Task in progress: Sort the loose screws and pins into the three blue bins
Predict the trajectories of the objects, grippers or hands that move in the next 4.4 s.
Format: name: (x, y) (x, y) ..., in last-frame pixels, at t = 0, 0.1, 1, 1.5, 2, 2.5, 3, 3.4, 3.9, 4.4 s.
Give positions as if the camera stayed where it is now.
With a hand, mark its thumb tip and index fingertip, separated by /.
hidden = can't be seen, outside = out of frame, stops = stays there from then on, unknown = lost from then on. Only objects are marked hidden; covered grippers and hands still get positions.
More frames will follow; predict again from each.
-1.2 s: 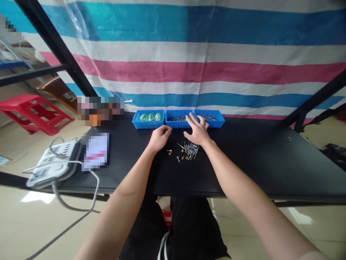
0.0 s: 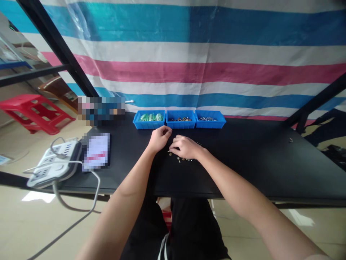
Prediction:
small silver screw: (170, 151) (170, 151) (175, 135) (176, 136) hidden hidden hidden hidden hidden hidden
right hand: (171, 150)/(170, 152) (170, 151)/(170, 152) (176, 137)/(176, 137) (176, 138)/(176, 138) (188, 126)/(187, 118) (184, 131)/(189, 113) (188, 129)/(192, 112) (188, 129)/(189, 119) (189, 122)/(188, 123) (191, 119)/(189, 118)

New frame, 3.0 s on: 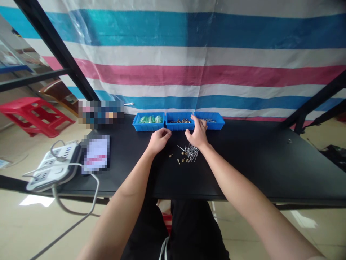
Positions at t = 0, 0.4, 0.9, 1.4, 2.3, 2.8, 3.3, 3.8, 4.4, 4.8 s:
short metal screw: hidden hidden hidden hidden hidden hidden (182, 150) (178, 137) (165, 128) (171, 110)
left hand: (171, 134)/(170, 134) (172, 134)/(171, 135) (171, 133)/(170, 135) (171, 133)/(170, 134) (170, 133)/(170, 134) (170, 136)/(172, 136) (171, 137)/(172, 137) (177, 139)/(178, 139) (166, 129)/(166, 130) (171, 112)/(169, 112)
right hand: (188, 130)/(191, 114) (187, 130)/(188, 121) (189, 124)/(188, 125) (190, 121)/(188, 120) (190, 131)/(187, 131) (178, 147)/(184, 149) (182, 152)/(186, 154) (180, 136)/(180, 142) (186, 131)/(189, 139) (185, 132)/(188, 140)

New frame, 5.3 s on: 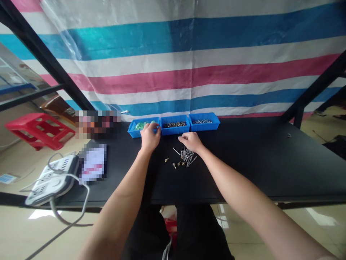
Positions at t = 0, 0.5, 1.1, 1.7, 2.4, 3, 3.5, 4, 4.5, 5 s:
brass-headed screw: (167, 160) (167, 160) (166, 158) (176, 139) (175, 138) (174, 121) hidden hidden hidden hidden
left hand: (159, 127)/(159, 126) (168, 140)/(171, 141) (166, 139)/(168, 140) (174, 141)/(176, 139) (174, 140)/(174, 138) (165, 141)/(167, 141) (166, 141)/(168, 141) (166, 141)/(168, 141) (168, 142)/(170, 142) (168, 142)/(170, 142)
right hand: (179, 138)/(182, 144) (173, 154)/(171, 153) (168, 156)/(168, 159) (176, 141)/(176, 142) (177, 137)/(177, 140) (175, 120)/(174, 123) (176, 124)/(175, 126) (177, 139)/(177, 142) (177, 147)/(178, 149) (173, 171)/(180, 164)

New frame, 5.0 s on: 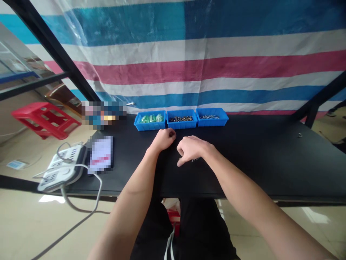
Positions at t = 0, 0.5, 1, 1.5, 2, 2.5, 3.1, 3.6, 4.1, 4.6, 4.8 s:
short silver screw: (180, 159) (179, 158) (177, 137) (179, 133) (178, 131) (178, 133) (184, 112) hidden hidden hidden hidden
left hand: (175, 136)/(176, 136) (175, 136)/(176, 136) (175, 134)/(177, 135) (180, 133)/(179, 137) (178, 131)/(177, 130) (167, 121)/(167, 128) (161, 117)/(166, 125) (170, 124)/(170, 128) (176, 135)/(175, 136) stops
right hand: (179, 165)/(186, 158) (180, 160)/(182, 156) (178, 140)/(178, 140) (178, 135)/(178, 135) (179, 132)/(179, 133) (180, 133)/(181, 137) (184, 114)/(184, 114) (188, 129)/(186, 131) (186, 146)/(185, 146) (181, 149)/(183, 148) (180, 143)/(184, 143)

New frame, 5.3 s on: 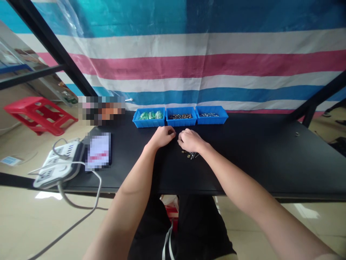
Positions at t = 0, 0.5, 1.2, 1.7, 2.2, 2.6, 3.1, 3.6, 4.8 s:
long silver pin: (179, 140) (179, 129) (180, 128) (192, 115) hidden hidden hidden hidden hidden
long silver pin: hidden hidden hidden hidden hidden hidden (186, 141) (183, 141) (202, 112)
left hand: (174, 134)/(175, 135) (178, 136)/(179, 136) (178, 127)/(176, 132) (176, 122)/(173, 133) (178, 126)/(173, 134) stops
right hand: (179, 140)/(181, 143) (180, 129)/(179, 128) (181, 127)/(183, 130) (194, 116)/(195, 121) (203, 110)/(202, 113) (197, 115)/(195, 119) (188, 140)/(185, 140) (185, 137)/(184, 139) (203, 114)/(204, 114)

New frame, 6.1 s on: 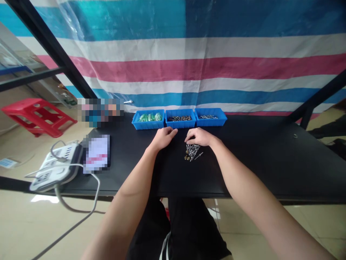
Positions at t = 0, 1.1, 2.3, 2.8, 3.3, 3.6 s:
long silver pin: hidden (186, 144) (183, 135) (182, 132) hidden hidden
left hand: (178, 129)/(173, 137) (177, 130)/(173, 138) (182, 135)/(181, 136) (179, 130)/(176, 136) (178, 128)/(175, 133) (178, 131)/(175, 133)
right hand: (187, 143)/(184, 143) (186, 140)/(184, 141) (183, 135)/(183, 138) (183, 131)/(185, 135) (207, 112)/(207, 114) (193, 127)/(192, 125)

